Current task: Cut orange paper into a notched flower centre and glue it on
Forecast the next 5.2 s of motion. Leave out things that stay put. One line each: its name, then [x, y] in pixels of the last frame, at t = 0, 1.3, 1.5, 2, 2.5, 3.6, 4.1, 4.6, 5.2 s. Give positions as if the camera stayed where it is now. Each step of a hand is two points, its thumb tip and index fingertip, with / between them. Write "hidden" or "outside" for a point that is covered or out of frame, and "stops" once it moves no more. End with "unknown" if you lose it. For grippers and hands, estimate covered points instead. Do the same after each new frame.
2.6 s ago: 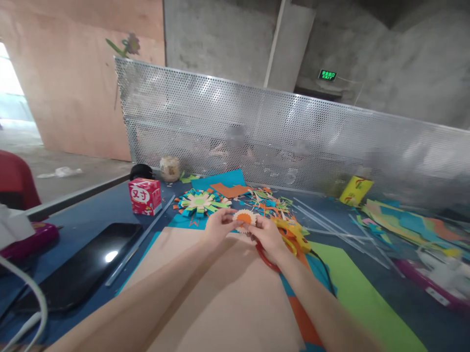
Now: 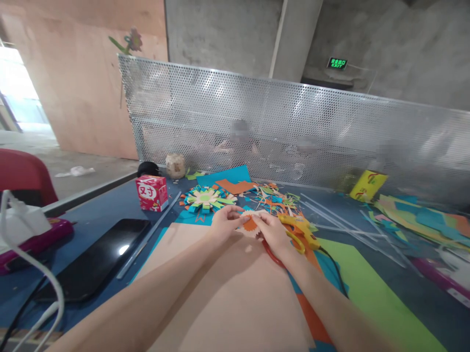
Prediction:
orange and cream notched paper flower centre: [250, 222] [255, 223] [254, 221] [251, 220] [253, 222] [254, 251] stops
small peach paper square: hidden hidden hidden hidden hidden [263, 218] [263, 218] [259, 204] [255, 187]
left hand: [252, 217]/[244, 213] [257, 225]/[251, 218] [254, 217]/[249, 216] [250, 212]/[245, 215] [250, 218]/[247, 219] [243, 224]/[239, 220] [250, 211]/[248, 201] unknown
right hand: [251, 215]/[249, 222] [258, 214]/[257, 218] [257, 212]/[257, 217] [255, 213]/[256, 218] [256, 213]/[258, 221] [266, 218]/[268, 220] [280, 217]/[282, 215] [280, 221]/[281, 219] [277, 214]/[278, 212]

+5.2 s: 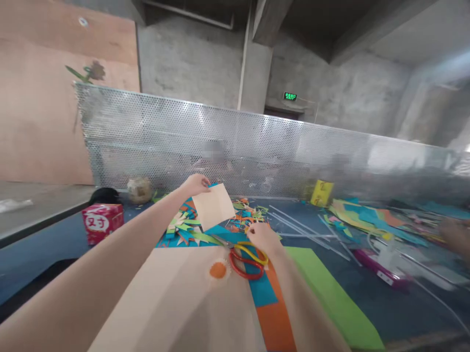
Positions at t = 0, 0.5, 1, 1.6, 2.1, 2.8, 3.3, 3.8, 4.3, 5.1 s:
small peach paper square: [214, 206] [225, 213] [214, 222] [211, 226] [214, 225] [210, 226] [212, 228] [213, 229] [208, 242] [203, 245]
left hand: [215, 187]/[213, 185] [209, 203]/[205, 201] [204, 219]/[197, 210] [200, 221]/[202, 212] [196, 219]/[192, 209] [203, 220]/[199, 213] [203, 226]/[201, 215] [196, 226]/[200, 213] [204, 223]/[211, 209] [205, 216]/[202, 200]
right hand: [243, 230]/[245, 228] [236, 219]/[234, 221] [232, 226]/[231, 227] [232, 229]/[231, 231] [234, 228]/[234, 231] unknown

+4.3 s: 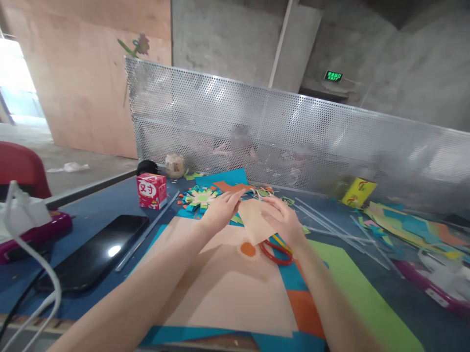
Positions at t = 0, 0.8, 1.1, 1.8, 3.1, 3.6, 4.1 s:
small peach paper square: [256, 220] [254, 222] [254, 222] [253, 222] [254, 235] stops
left hand: [237, 202]/[244, 190] [240, 197]/[238, 180] [241, 195]/[236, 178] [233, 191]/[222, 166] [242, 203]/[238, 172] [250, 205]/[246, 180] [241, 200]/[245, 189]
right hand: [264, 210]/[263, 202] [265, 206]/[262, 210] stops

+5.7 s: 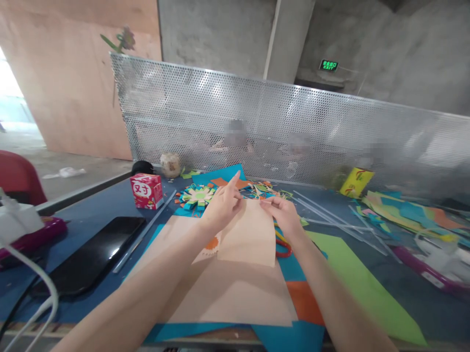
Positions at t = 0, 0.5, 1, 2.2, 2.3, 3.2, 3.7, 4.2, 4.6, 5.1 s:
small peach paper square: [249, 233] [255, 234] [261, 237] [261, 238] [260, 238] [260, 240] [262, 242] [259, 232] [263, 239] [264, 241]
left hand: [240, 199]/[243, 174] [247, 201]/[240, 170] [250, 205]/[243, 180] [248, 207]/[242, 178] [248, 207]/[243, 179] [245, 207]/[239, 176] [244, 209]/[239, 178] [248, 206]/[240, 186] [250, 205]/[245, 185] [253, 207]/[246, 186]
right hand: [260, 203]/[260, 205] [260, 203]/[261, 205] [260, 203]/[260, 205] [260, 204]/[259, 205] [260, 204]/[258, 205] [260, 204]/[258, 206] [261, 205]/[258, 207] [259, 204]/[254, 203] [256, 205]/[248, 204] [257, 207]/[249, 207]

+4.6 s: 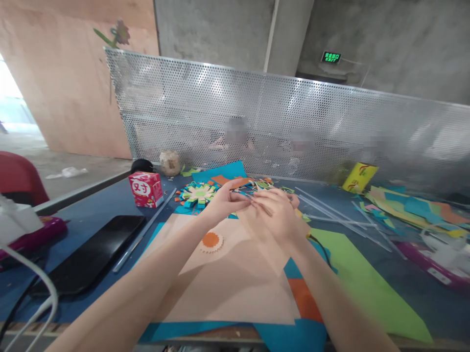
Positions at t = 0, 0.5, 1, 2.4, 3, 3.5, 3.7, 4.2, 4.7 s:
right hand: [256, 202]/[249, 201] [258, 205]/[250, 204] [258, 205]/[251, 207] [259, 207]/[254, 209] [261, 203]/[254, 209] [257, 203]/[253, 204] [257, 204]/[253, 205] [259, 202]/[258, 197] [257, 204]/[260, 209]

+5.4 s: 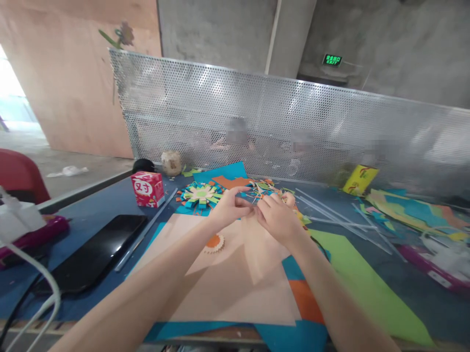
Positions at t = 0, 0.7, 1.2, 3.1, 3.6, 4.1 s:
small peach paper square: [263, 243] [264, 244] [261, 243] [230, 186] [218, 170] hidden
scissors with red and yellow handles: hidden hidden [290, 246] [267, 231] [265, 228] [268, 207]
left hand: [253, 212]/[251, 191] [253, 211]/[252, 190] [255, 209]/[252, 192] [211, 181]/[207, 176] [210, 180]/[204, 179] unknown
right hand: [260, 207]/[261, 212] [264, 209]/[263, 215] [272, 202]/[271, 210] [272, 235]/[271, 227] [269, 230]/[271, 218] [265, 210]/[275, 208]

